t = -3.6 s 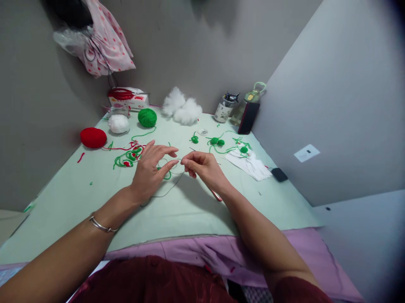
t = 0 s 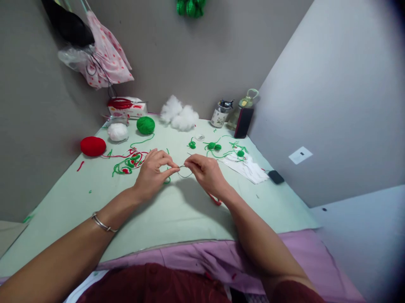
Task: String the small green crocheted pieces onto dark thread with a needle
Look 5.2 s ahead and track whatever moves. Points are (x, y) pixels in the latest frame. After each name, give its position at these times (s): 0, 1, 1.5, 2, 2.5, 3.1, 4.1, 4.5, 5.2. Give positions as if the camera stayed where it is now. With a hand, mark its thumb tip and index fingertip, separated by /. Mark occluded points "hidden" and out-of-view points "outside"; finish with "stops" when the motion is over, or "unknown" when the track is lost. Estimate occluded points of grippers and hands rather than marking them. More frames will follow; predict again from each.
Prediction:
dark thread with needle: (184, 176) (184, 157) (183, 172) (180, 169) (180, 168) (190, 132) (188, 136) (195, 144) (178, 167)
left hand: (178, 167)/(177, 170) (163, 154)/(157, 153) (153, 146)/(151, 142) (138, 139)/(136, 136) (137, 138)/(134, 136) (119, 129)/(111, 127) (119, 137)/(119, 133) (137, 148)/(136, 144) (145, 144)/(146, 139)
right hand: (186, 163)/(186, 169) (198, 154)/(195, 157) (217, 166)/(214, 169) (225, 159)/(222, 162) (219, 158)/(216, 160) (264, 136)/(271, 130) (258, 138)/(262, 135) (268, 132)/(267, 133) (207, 176)/(214, 174)

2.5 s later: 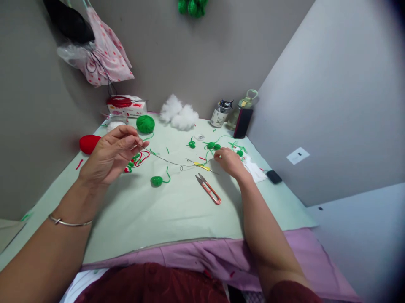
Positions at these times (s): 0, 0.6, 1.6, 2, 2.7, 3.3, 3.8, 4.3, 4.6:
dark thread with needle: (181, 167) (192, 131) (189, 136) (196, 143) (178, 166) (183, 165) (181, 166) (180, 166) (176, 168)
orange thread snips: (209, 189) (209, 189) (209, 189) (209, 189) (209, 189) (198, 168) (181, 172) (189, 163) (181, 169)
left hand: (139, 137)/(136, 135) (120, 128)/(112, 125) (120, 135)/(120, 131) (138, 147)/(137, 143) (146, 143)/(147, 138) (168, 160)/(171, 153) (174, 164)/(180, 164) (177, 167)/(175, 171) (177, 169)/(176, 173)
right hand: (218, 157)/(215, 159) (264, 137)/(271, 131) (258, 138)/(262, 135) (267, 133)/(267, 134) (207, 176)/(214, 174) (195, 164)/(192, 170) (176, 176)/(173, 174) (181, 166)/(179, 163) (179, 169)/(183, 178)

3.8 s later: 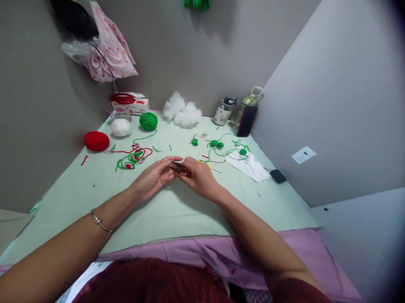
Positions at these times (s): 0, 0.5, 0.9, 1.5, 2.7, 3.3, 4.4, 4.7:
dark thread with needle: (183, 163) (182, 163) (179, 164) (178, 165) (185, 163) (183, 173) (185, 180) (186, 180)
orange thread snips: (183, 169) (191, 160) (183, 166) (182, 168) (192, 187) stops
left hand: (176, 161)/(182, 161) (179, 164)/(177, 168) (180, 166)/(178, 170) (181, 170)/(178, 175) (179, 169)/(178, 170) (176, 229)/(181, 229) (130, 163)/(131, 161) (132, 167)/(129, 162)
right hand: (178, 173)/(175, 171) (184, 162)/(182, 160) (181, 166)/(185, 175) (181, 169)/(184, 177) (194, 157)/(190, 156) (202, 154)/(199, 158) (229, 156)/(226, 156) (231, 152)/(227, 146)

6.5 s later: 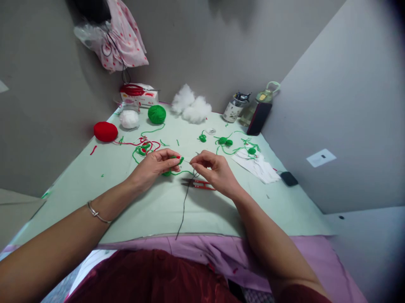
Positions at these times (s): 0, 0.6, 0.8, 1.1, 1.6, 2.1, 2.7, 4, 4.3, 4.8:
dark thread with needle: (189, 186) (188, 186) (188, 187) (188, 187) (186, 191) (194, 190) (206, 170) (203, 155) stops
small green and red crocheted piece: (179, 160) (181, 161) (183, 163) (182, 161) (182, 167) (189, 176) (184, 172) stops
left hand: (182, 159)/(180, 159) (182, 160)/(182, 160) (185, 162)/(184, 162) (183, 161)/(182, 159) (188, 171)/(184, 169) (192, 175)/(188, 174) (187, 170)/(183, 170) stops
right hand: (193, 165)/(191, 167) (191, 165)/(187, 165) (188, 165)/(188, 166) (187, 167)/(186, 165) (186, 168)/(186, 170) (219, 138)/(220, 144) (236, 138)/(234, 134) (220, 142)/(218, 145) stops

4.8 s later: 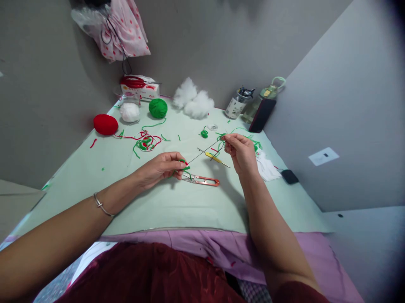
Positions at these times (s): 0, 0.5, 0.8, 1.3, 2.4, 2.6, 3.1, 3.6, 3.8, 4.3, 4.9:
dark thread with needle: (205, 151) (190, 168) (185, 161) (186, 162) (191, 165) (187, 171) (198, 160) (221, 154) (207, 168) (197, 166) (192, 168)
small green and red crocheted piece: (186, 166) (179, 153) (179, 154) (179, 157) (179, 155) (183, 158) (187, 164) (185, 162) (185, 160) stops
left hand: (189, 166)/(184, 165) (184, 156)/(179, 154) (184, 156)/(179, 154) (186, 160)/(180, 157) (180, 158)/(181, 156) (187, 161)/(184, 160) (191, 166)/(188, 165) (189, 165)/(186, 163) (188, 164)/(184, 161) (187, 163)/(184, 159) (187, 159)/(184, 156)
right hand: (224, 136)/(223, 140) (198, 154)/(195, 155) (193, 162)/(189, 167) (193, 166)/(189, 170) (193, 152)/(193, 158) (194, 153)/(193, 156) (214, 136)/(216, 139) (260, 135)/(266, 137) (227, 138)/(226, 137) (202, 155)/(198, 161) (195, 155)/(193, 159)

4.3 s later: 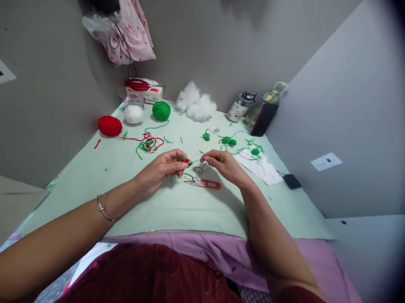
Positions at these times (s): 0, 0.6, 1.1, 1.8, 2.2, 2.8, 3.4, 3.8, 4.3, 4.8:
left hand: (190, 166)/(187, 162) (190, 162)/(187, 159) (190, 163)/(189, 161) (188, 156)/(184, 160) (188, 158)/(183, 161) stops

